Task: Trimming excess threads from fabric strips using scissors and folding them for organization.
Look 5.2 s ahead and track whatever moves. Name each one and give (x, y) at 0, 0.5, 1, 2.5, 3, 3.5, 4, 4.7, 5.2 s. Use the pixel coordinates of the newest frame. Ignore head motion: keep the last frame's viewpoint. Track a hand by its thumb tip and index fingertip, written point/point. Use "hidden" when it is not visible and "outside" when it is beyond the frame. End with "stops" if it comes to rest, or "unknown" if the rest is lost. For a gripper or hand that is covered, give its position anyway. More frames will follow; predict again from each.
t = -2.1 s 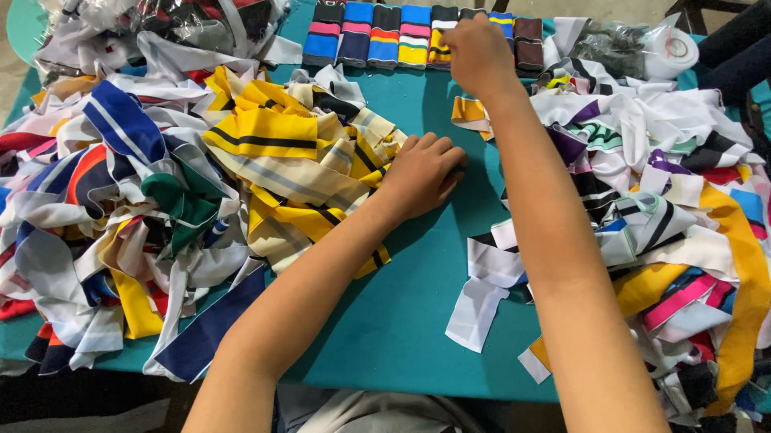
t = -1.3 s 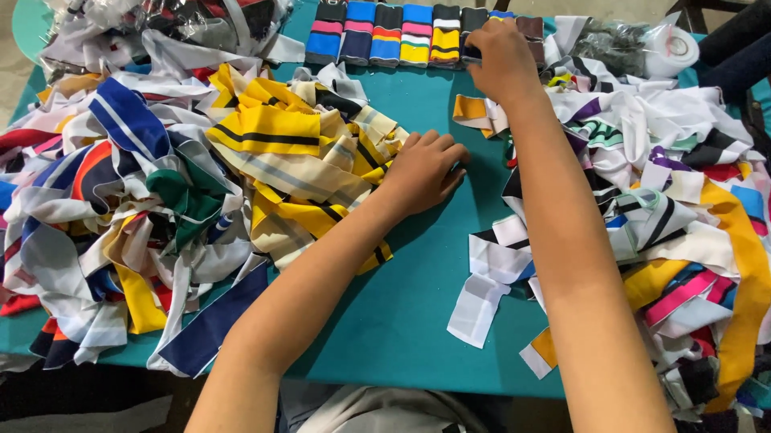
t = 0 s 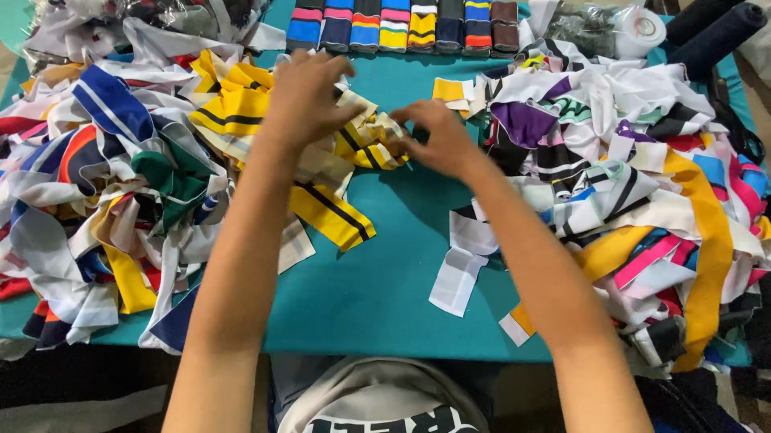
yellow and cream striped fabric strip: (376, 138) (391, 137) (385, 148) (399, 138) (439, 131) (457, 148) (429, 160) (397, 154) (416, 168)
yellow fabric strip with black stripe: (349, 142) (353, 142) (355, 143) (369, 129) (352, 131) (343, 132) (325, 115) stops
left hand: (370, 112)/(358, 83) (355, 123)/(351, 118) (381, 130)/(384, 121) (375, 113)/(381, 96) (303, 79)/(308, 91) (314, 80)/(297, 62) (421, 148)/(419, 145) (394, 132)/(370, 102) (389, 123)/(407, 107)
right hand: (393, 143)/(393, 121) (424, 105)/(421, 111) (392, 144)/(387, 143) (410, 119)/(406, 128) (461, 95)/(453, 111) (487, 87)/(479, 92) (439, 112)/(435, 127) (402, 169)/(386, 165) (439, 132)/(427, 131)

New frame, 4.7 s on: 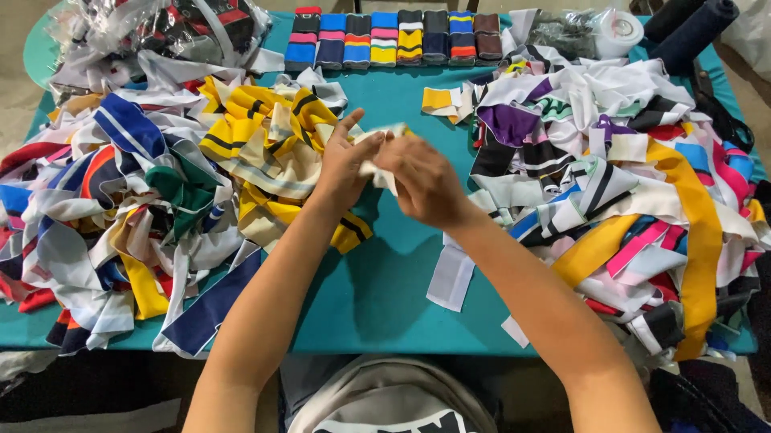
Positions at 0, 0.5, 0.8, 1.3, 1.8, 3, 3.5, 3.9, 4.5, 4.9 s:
yellow and cream striped fabric strip: (385, 154) (402, 165) (444, 137) (387, 135) (418, 140) (404, 151) (407, 151) (405, 142) stops
left hand: (384, 135)/(362, 111) (377, 127)/(394, 112) (422, 177)/(426, 166) (375, 133)/(380, 96) (408, 147)/(392, 120) (401, 142)/(405, 134) (405, 150)/(406, 145) (403, 149)/(400, 140) (389, 142)/(398, 133) (391, 138)/(397, 127)
right hand: (391, 169)/(377, 166) (424, 132)/(413, 132) (503, 94)/(500, 94) (417, 127)/(402, 137) (423, 113)/(422, 131) (410, 138)/(410, 138) (413, 139)/(413, 136) (409, 141)/(408, 138) (424, 140)/(414, 130) (427, 136)/(412, 136)

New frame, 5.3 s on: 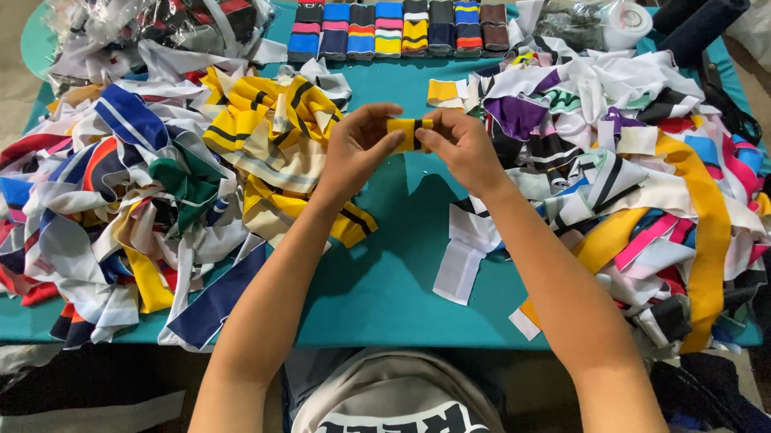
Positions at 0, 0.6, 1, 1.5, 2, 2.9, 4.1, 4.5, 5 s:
yellow and cream striped fabric strip: (410, 132) (410, 129) (407, 129) (410, 146) (413, 144) (412, 145) (456, 124) (412, 145) (408, 142)
left hand: (404, 134)/(403, 110) (410, 138)/(408, 124) (400, 132)/(403, 122) (392, 125)/(403, 124) (406, 140)/(408, 121) (409, 136)/(408, 123) (410, 141)/(405, 130) (413, 139)/(409, 118) (403, 130)/(400, 113)
right hand: (416, 131)/(414, 133) (410, 133)/(407, 130) (416, 132)/(411, 123) (432, 134)/(418, 130) (423, 125)/(416, 121) (418, 126)/(412, 132) (486, 93)/(491, 89) (421, 124)/(422, 118) (415, 126)/(413, 122)

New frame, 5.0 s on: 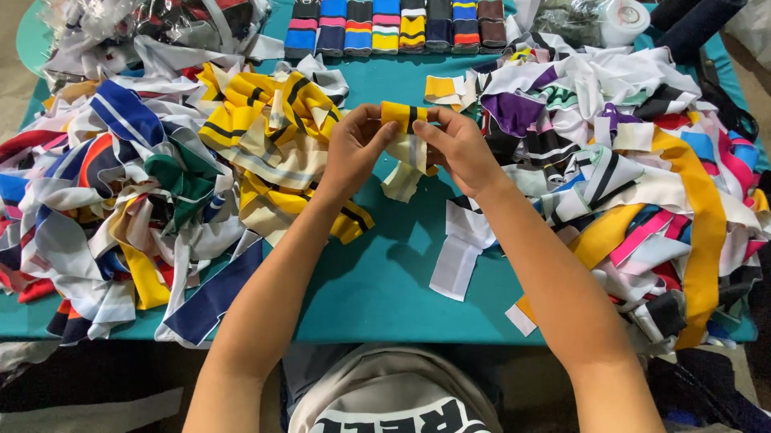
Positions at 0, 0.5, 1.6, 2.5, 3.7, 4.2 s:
left hand: (399, 126)/(397, 109) (401, 133)/(403, 117) (403, 127)/(399, 96) (402, 124)/(404, 120) (405, 129)/(403, 111) (407, 133)/(409, 129)

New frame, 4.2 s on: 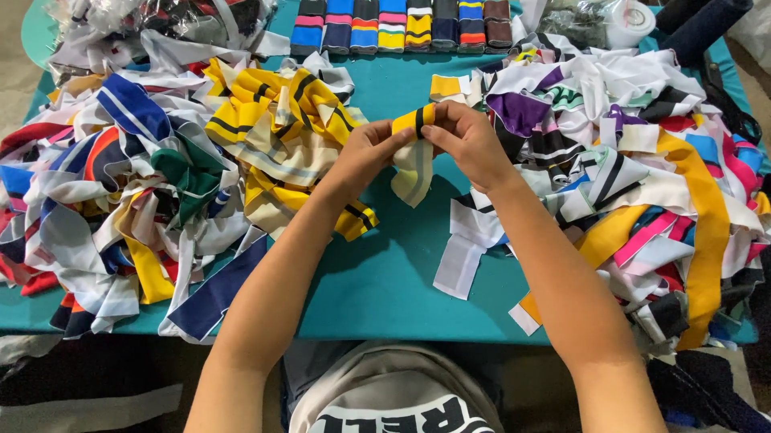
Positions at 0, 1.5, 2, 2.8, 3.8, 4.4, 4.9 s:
yellow and cream striped fabric strip: (413, 140) (407, 138) (417, 129) (411, 136) (407, 132) (404, 132) (410, 125)
left hand: (411, 132)/(413, 128) (410, 129)/(406, 112) (410, 136)/(409, 118) (391, 115)/(400, 112) (404, 127)/(401, 104) (394, 118)/(394, 112) (412, 140)/(401, 118)
right hand: (420, 126)/(417, 117) (423, 123)/(415, 114) (425, 118)/(420, 116) (439, 122)/(421, 116) (410, 138)/(405, 129) (405, 134)/(403, 142) (416, 131)/(410, 124)

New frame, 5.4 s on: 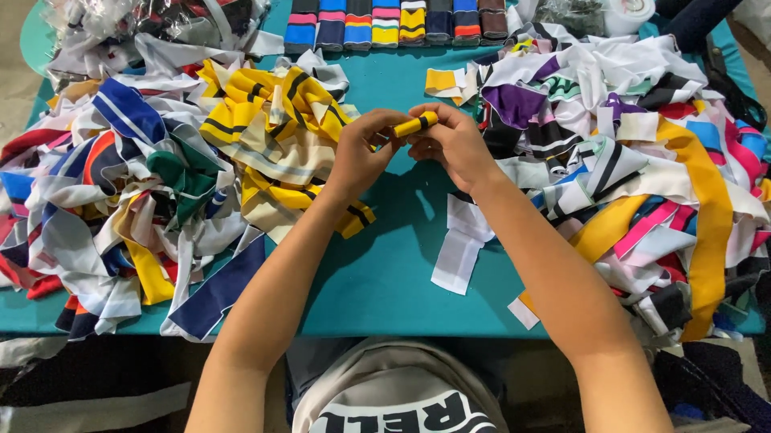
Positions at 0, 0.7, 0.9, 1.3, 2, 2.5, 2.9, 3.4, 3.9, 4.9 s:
yellow and cream striped fabric strip: (414, 124) (410, 140) (412, 137) (411, 139) (386, 11) (392, 24) (394, 25) (392, 34) (391, 40) (390, 31)
left hand: (403, 134)/(410, 113) (401, 124)/(410, 120) (405, 131)/(406, 128) (403, 139)/(405, 128) (384, 14)/(380, 14) (388, 19)/(384, 17) (391, 21)/(383, 20) (388, 22)/(376, 22) (396, 43)/(396, 26) (437, 87)/(447, 67)
right hand: (421, 130)/(408, 113) (423, 119)/(408, 102) (414, 123)/(403, 104) (412, 130)/(409, 127) (423, 123)/(420, 128) (415, 130)/(411, 132) (416, 132)/(412, 134) (415, 132)/(411, 134) (415, 133)/(411, 134) (424, 134)/(419, 140)

